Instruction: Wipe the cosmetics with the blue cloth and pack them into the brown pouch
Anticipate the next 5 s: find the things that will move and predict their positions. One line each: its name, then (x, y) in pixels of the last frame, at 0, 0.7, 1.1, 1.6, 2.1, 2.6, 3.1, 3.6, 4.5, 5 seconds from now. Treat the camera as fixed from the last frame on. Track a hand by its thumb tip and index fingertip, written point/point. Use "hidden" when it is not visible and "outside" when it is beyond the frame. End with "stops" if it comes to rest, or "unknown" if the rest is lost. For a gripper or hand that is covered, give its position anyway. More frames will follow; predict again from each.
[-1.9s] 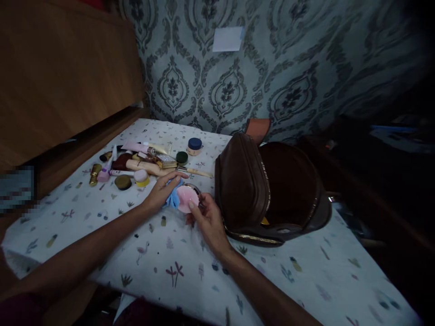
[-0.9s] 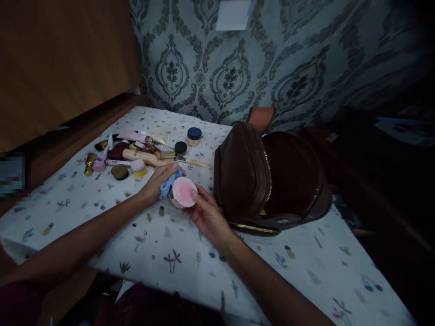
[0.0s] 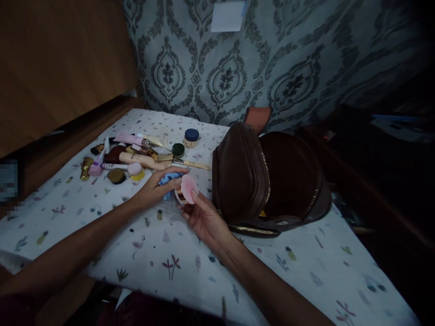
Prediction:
blue cloth: (169, 184) (170, 179) (169, 179) (170, 185) (174, 194) (175, 194) (175, 193) (175, 196) (168, 186) (178, 191)
round pink compact: (187, 190) (187, 184) (189, 187) (190, 186) (189, 193) (189, 193) (191, 193) (190, 198) (184, 197) (191, 199)
left hand: (183, 179)/(189, 172) (185, 187)/(187, 167) (184, 186)/(188, 172) (187, 193)/(189, 172) (187, 211)/(194, 176) (188, 215)/(190, 181) (189, 214)/(191, 180) (186, 218)/(197, 180) (183, 180)/(184, 176) (183, 187)/(191, 181)
right hand: (191, 191)/(188, 190) (194, 189)/(192, 189) (191, 191)/(190, 186) (204, 186)/(195, 180) (203, 186)/(192, 182) (191, 197)/(194, 181) (190, 196)/(194, 181) (202, 188)/(190, 189) (195, 193)/(191, 194) (187, 203)/(188, 190)

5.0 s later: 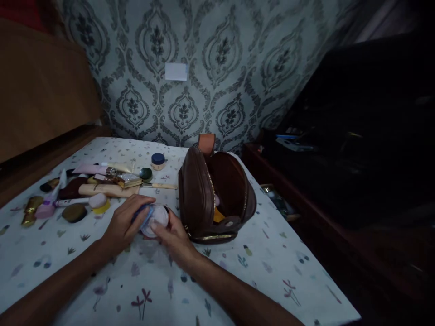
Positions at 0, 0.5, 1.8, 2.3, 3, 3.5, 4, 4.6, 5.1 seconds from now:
blue cloth: (143, 215) (141, 221) hidden (178, 196) stops
round pink compact: (155, 220) (158, 209) (198, 178) (213, 164) hidden hidden hidden hidden hidden
left hand: (147, 209)/(155, 202) (149, 201)/(152, 194) (198, 178)/(200, 174) (187, 174)/(193, 176) stops
right hand: (150, 225)/(153, 211) (155, 217)/(160, 212) (209, 174)/(205, 169) (219, 162)/(217, 154) (204, 177)/(209, 163) (207, 166)/(211, 163) (205, 184)/(204, 177) (201, 181)/(205, 177) (193, 172)/(198, 167)

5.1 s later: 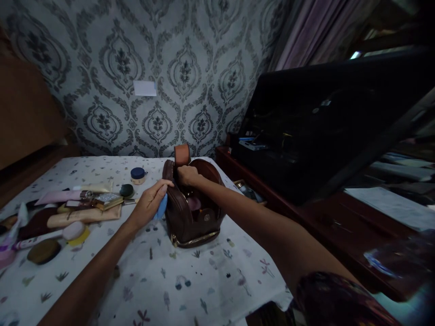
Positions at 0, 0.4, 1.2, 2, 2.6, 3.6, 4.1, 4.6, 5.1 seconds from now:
blue cloth: (162, 208) (161, 208) (160, 208) (162, 207) (162, 209) (127, 203) (115, 201) (112, 204) (110, 207)
left hand: (167, 186)/(174, 186) (167, 186)/(173, 186) (166, 186)/(173, 186) (167, 186)/(173, 185) (167, 186)/(175, 184) (122, 201)/(118, 197) (116, 202)/(112, 196) (109, 199)/(108, 200) (106, 192)/(111, 190)

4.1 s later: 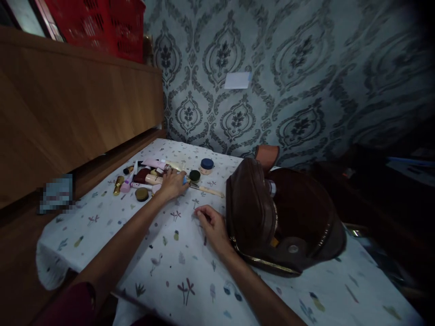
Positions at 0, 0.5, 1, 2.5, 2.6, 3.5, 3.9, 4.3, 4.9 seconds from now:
blue cloth: (185, 180) (183, 182) (182, 183) (133, 181) (135, 184) (169, 219) (205, 202) (200, 209) (191, 212)
dark red bottle with white cap: (141, 176) (141, 176) (141, 176) hidden hidden (195, 216) (196, 221) (194, 222) (204, 213)
left hand: (186, 182)/(184, 175) (183, 177)/(181, 178) (183, 171)/(185, 170) (149, 175)/(144, 169) unknown
right hand: (198, 211)/(195, 214) (196, 215)/(192, 215) (197, 216)/(192, 215) (196, 215)/(192, 217) (196, 215)/(192, 217) (206, 206)/(201, 199) (208, 208)/(206, 196) (209, 209)/(207, 199) (215, 205)/(212, 200)

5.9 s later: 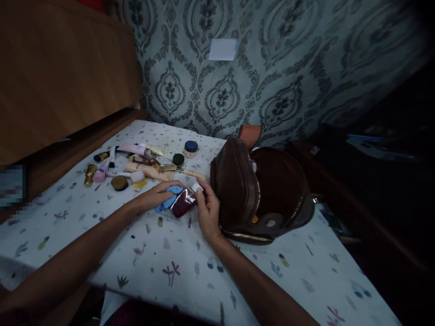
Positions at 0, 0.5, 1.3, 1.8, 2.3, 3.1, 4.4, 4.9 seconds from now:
blue cloth: (169, 198) (175, 199) (177, 203) (166, 195) (159, 189) (156, 194) (182, 190) (189, 195)
dark red bottle with white cap: (184, 201) (186, 203) (189, 199) (185, 191) (181, 183) (180, 193) (200, 192) (212, 200)
left hand: (175, 195)/(186, 191) (186, 199)/(190, 189) (177, 222)/(188, 200) (177, 208)/(184, 189) (169, 166)/(176, 179) (176, 184)/(182, 184) (203, 171)/(197, 188) (210, 179)/(203, 193)
right hand: (199, 189)/(195, 179) (193, 188)/(193, 185) (193, 187)/(196, 190) unknown

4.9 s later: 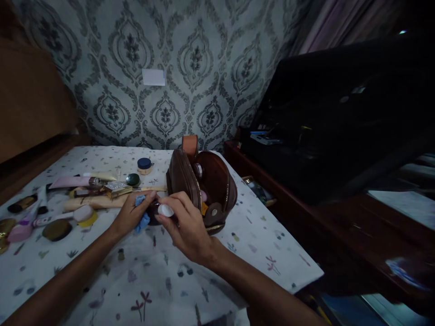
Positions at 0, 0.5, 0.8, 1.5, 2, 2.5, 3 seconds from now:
blue cloth: (141, 213) (156, 206) (167, 203) (170, 194) (165, 206) stops
dark red bottle with white cap: (156, 211) (181, 198) (189, 197) (191, 197) (215, 171) (208, 173) (207, 176)
left hand: (157, 191)/(157, 206) (171, 181)/(174, 195) (175, 185)/(188, 176) (168, 188)/(189, 183) (166, 196)/(186, 191) stops
right hand: (159, 215)/(155, 202) (192, 188)/(190, 179) (197, 193)/(196, 185) (209, 180)/(206, 178) (218, 161)/(216, 158) (206, 164)/(206, 160) (206, 169)/(202, 163)

